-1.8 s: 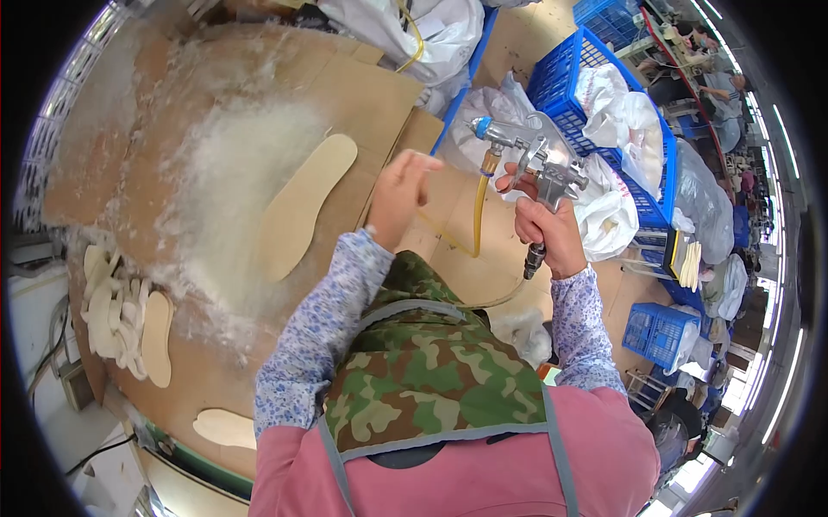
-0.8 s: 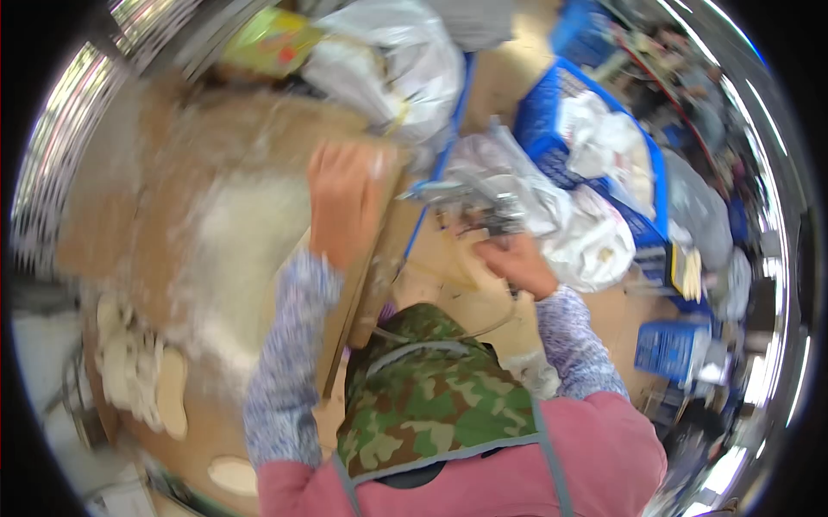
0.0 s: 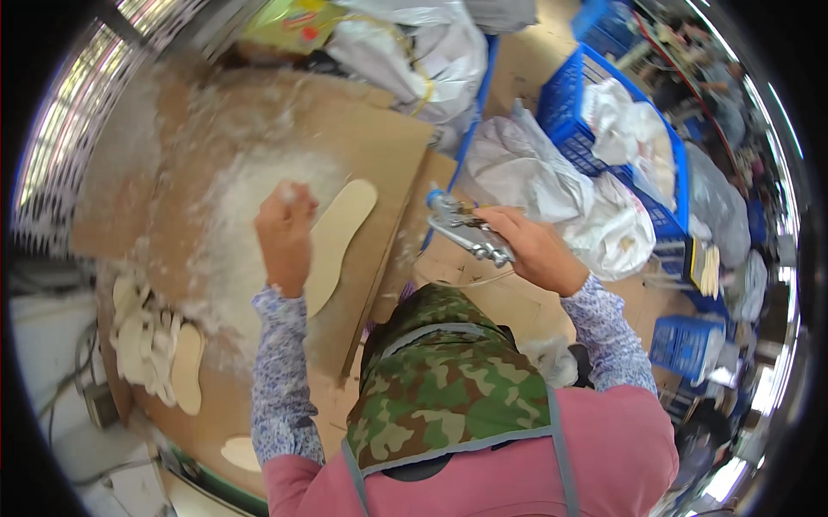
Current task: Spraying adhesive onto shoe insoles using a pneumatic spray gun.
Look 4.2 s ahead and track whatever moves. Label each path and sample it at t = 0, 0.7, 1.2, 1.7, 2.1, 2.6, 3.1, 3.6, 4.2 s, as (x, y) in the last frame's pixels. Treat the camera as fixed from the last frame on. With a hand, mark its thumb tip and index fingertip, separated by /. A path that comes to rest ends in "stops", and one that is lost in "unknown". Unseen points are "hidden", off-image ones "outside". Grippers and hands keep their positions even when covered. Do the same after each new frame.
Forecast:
metal spray gun: (471, 230) (426, 325) (399, 303) (358, 305) (359, 310) (366, 292) (393, 253) (423, 236) (393, 302)
left hand: (302, 195)/(308, 200) (400, 295)/(400, 294) (290, 342)/(298, 346) (302, 316)/(295, 313) (300, 312)/(292, 312) (301, 313)/(292, 311) stops
right hand: (500, 242)/(479, 216) (456, 306)/(427, 293) (430, 319)/(406, 301) (388, 316)/(363, 300) (384, 319)/(368, 305) (392, 301)/(376, 288) (418, 271)/(403, 250) (442, 259)/(433, 244) (417, 318)/(403, 303)

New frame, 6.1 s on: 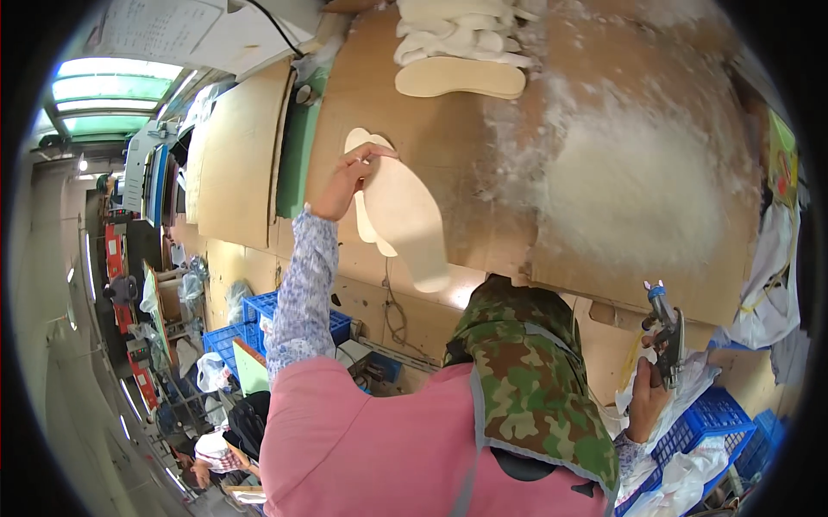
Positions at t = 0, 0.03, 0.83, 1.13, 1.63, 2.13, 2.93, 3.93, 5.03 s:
metal spray gun: (665, 333) (663, 329) (639, 332) (654, 341) (652, 352) (627, 311) (675, 339) (631, 343) (629, 354)
beige insole: (405, 217) (398, 217) (401, 201) stops
beige insole: (459, 78) (459, 78) (459, 78) (501, 96) (642, 243) (642, 245) (640, 244) (645, 248) (647, 247)
left hand: (369, 169)/(391, 155) (360, 167)/(383, 156) (389, 83)/(380, 70) (443, 73)/(458, 54) (597, 228)/(602, 203) (584, 231)/(586, 205) (590, 231)/(594, 210) stops
right hand: (644, 366)/(652, 354) (643, 362)/(650, 350) (617, 358)/(626, 340) (634, 365)/(641, 353) (638, 378)/(651, 360) (621, 341)/(632, 321) (659, 361)/(673, 350) (614, 372)/(632, 357) (615, 380)/(631, 367)

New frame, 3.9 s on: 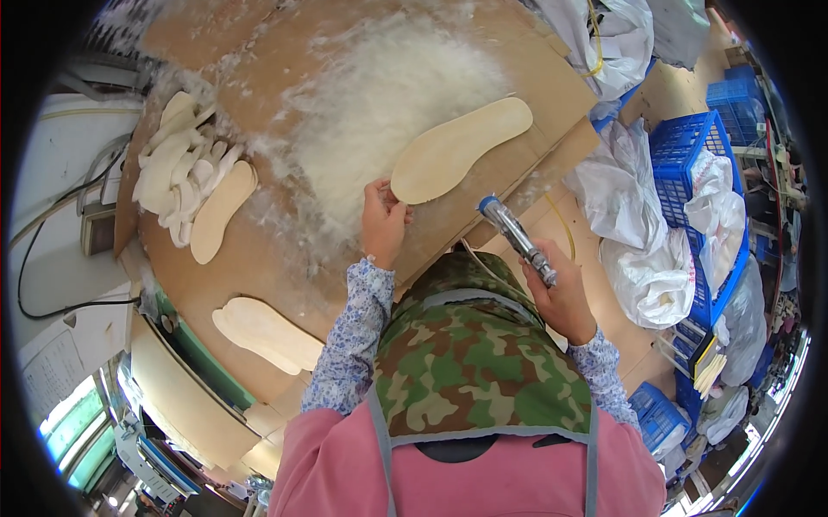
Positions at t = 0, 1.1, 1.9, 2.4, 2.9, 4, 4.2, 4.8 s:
metal spray gun: (517, 239) (524, 249) (518, 207) (493, 217) (512, 228) (485, 223) (493, 208) (551, 172)
beige insole: (458, 149) (459, 147) (263, 366) (283, 329) stops
beige insole: (221, 211) (221, 211) (221, 211) (221, 211) (225, 222) (449, 145) stops
left hand: (403, 200)/(391, 182) (403, 197)/(391, 180) (218, 363)/(216, 341) (207, 260)/(195, 254) (196, 267)/(195, 256) (393, 201)/(383, 185) stops
right hand: (531, 274)/(531, 247) (537, 280)/(537, 256) (530, 240)/(524, 222) (500, 255)/(500, 246) (518, 262)/(513, 244) (510, 252)/(499, 224) (518, 237)/(508, 208) (559, 201)/(561, 180)

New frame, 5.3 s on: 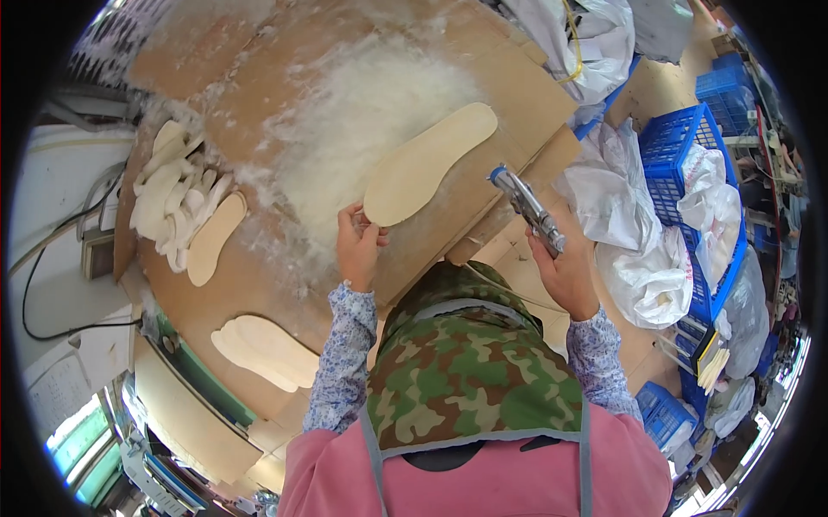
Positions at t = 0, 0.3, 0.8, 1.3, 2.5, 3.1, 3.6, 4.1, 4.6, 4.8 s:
metal spray gun: (528, 209) (495, 241) (477, 272) (539, 218) (468, 253) (510, 232) (497, 236) (441, 237) (481, 196) (503, 185)
beige insole: (426, 163) (429, 163) (428, 162) (404, 175) (284, 344) stops
beige insole: (215, 238) (215, 238) (215, 238) (215, 238) (215, 238) (170, 244) (414, 172) stops
left hand: (375, 222)/(362, 204) (379, 221)/(368, 204) (378, 222)/(367, 205) (354, 224)/(340, 202) (205, 265)/(189, 267) (144, 304)/(120, 262) (365, 231)/(348, 209) (366, 233)/(355, 217) stops
right hand: (537, 239)/(539, 220) (510, 273)/(507, 247) (495, 292)/(491, 272) (543, 251)/(545, 242) (479, 286)/(475, 275) (521, 263)/(515, 242) (518, 263)/(509, 239) (467, 262)/(452, 236) (497, 226)/(491, 203) (516, 213)/(513, 190)

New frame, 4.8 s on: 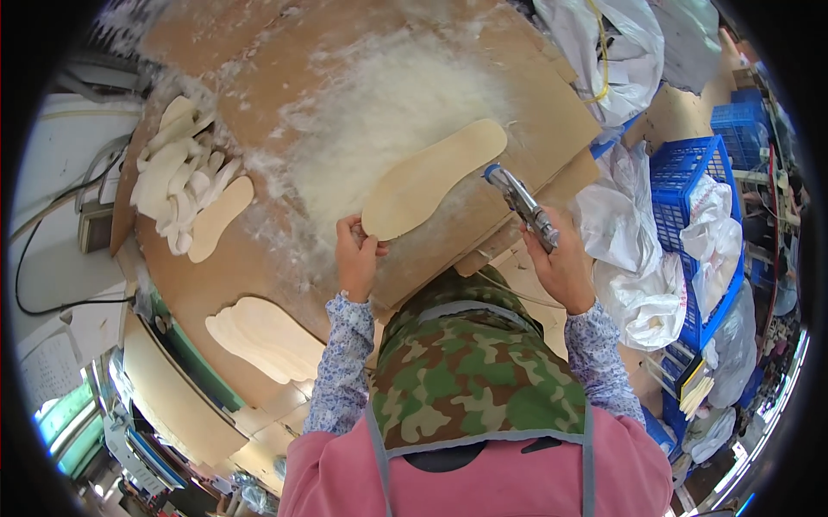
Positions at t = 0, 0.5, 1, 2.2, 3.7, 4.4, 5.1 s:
metal spray gun: (523, 206) (533, 219) (475, 272) (476, 282) (473, 253) (537, 228) (478, 240)
beige insole: (430, 178) (429, 177) (431, 176) (430, 174) (295, 321) stops
beige insole: (220, 217) (220, 217) (220, 217) (220, 217) (220, 217) (179, 302) (429, 167)
left hand: (373, 235)/(363, 218) (368, 234)/(362, 217) (369, 238)/(366, 218) (374, 237)/(363, 217) (207, 245)/(194, 249) (147, 355)/(128, 294) (373, 230)/(355, 213)
right hand: (531, 235)/(531, 212) (537, 247)/(540, 228) (489, 305)/(487, 277) (498, 304)/(490, 281) (479, 289)/(484, 280) (543, 258)/(542, 234) (502, 264)/(488, 236)

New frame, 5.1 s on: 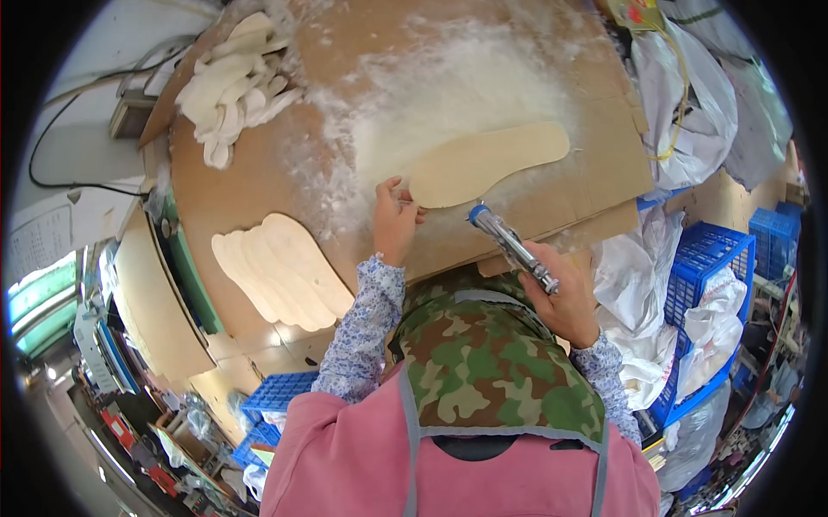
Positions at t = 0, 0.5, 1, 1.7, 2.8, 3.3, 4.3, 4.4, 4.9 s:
metal spray gun: (515, 247) (501, 236) (552, 221) (579, 240) (522, 261) (619, 221) (600, 81) stops
beige insole: (484, 162) (486, 163) (484, 161) (484, 161) (486, 161) (482, 158) (337, 376) (336, 379) (335, 244)
left hand: (411, 202)/(399, 180) (410, 203)/(399, 181) (413, 201)/(400, 179) (413, 204)/(399, 178) (413, 210)/(400, 184) (418, 198)/(402, 176) (289, 376)/(262, 358) (288, 376)/(265, 360) (244, 296)/(237, 287)
right hand: (529, 278)/(526, 247) (517, 270)/(514, 240) (554, 252)/(560, 229) (574, 267)/(582, 252) (522, 294)/(529, 270) (607, 252)/(612, 237) (591, 115)/(592, 93) (494, 199)/(479, 179) (329, 255)/(321, 252)

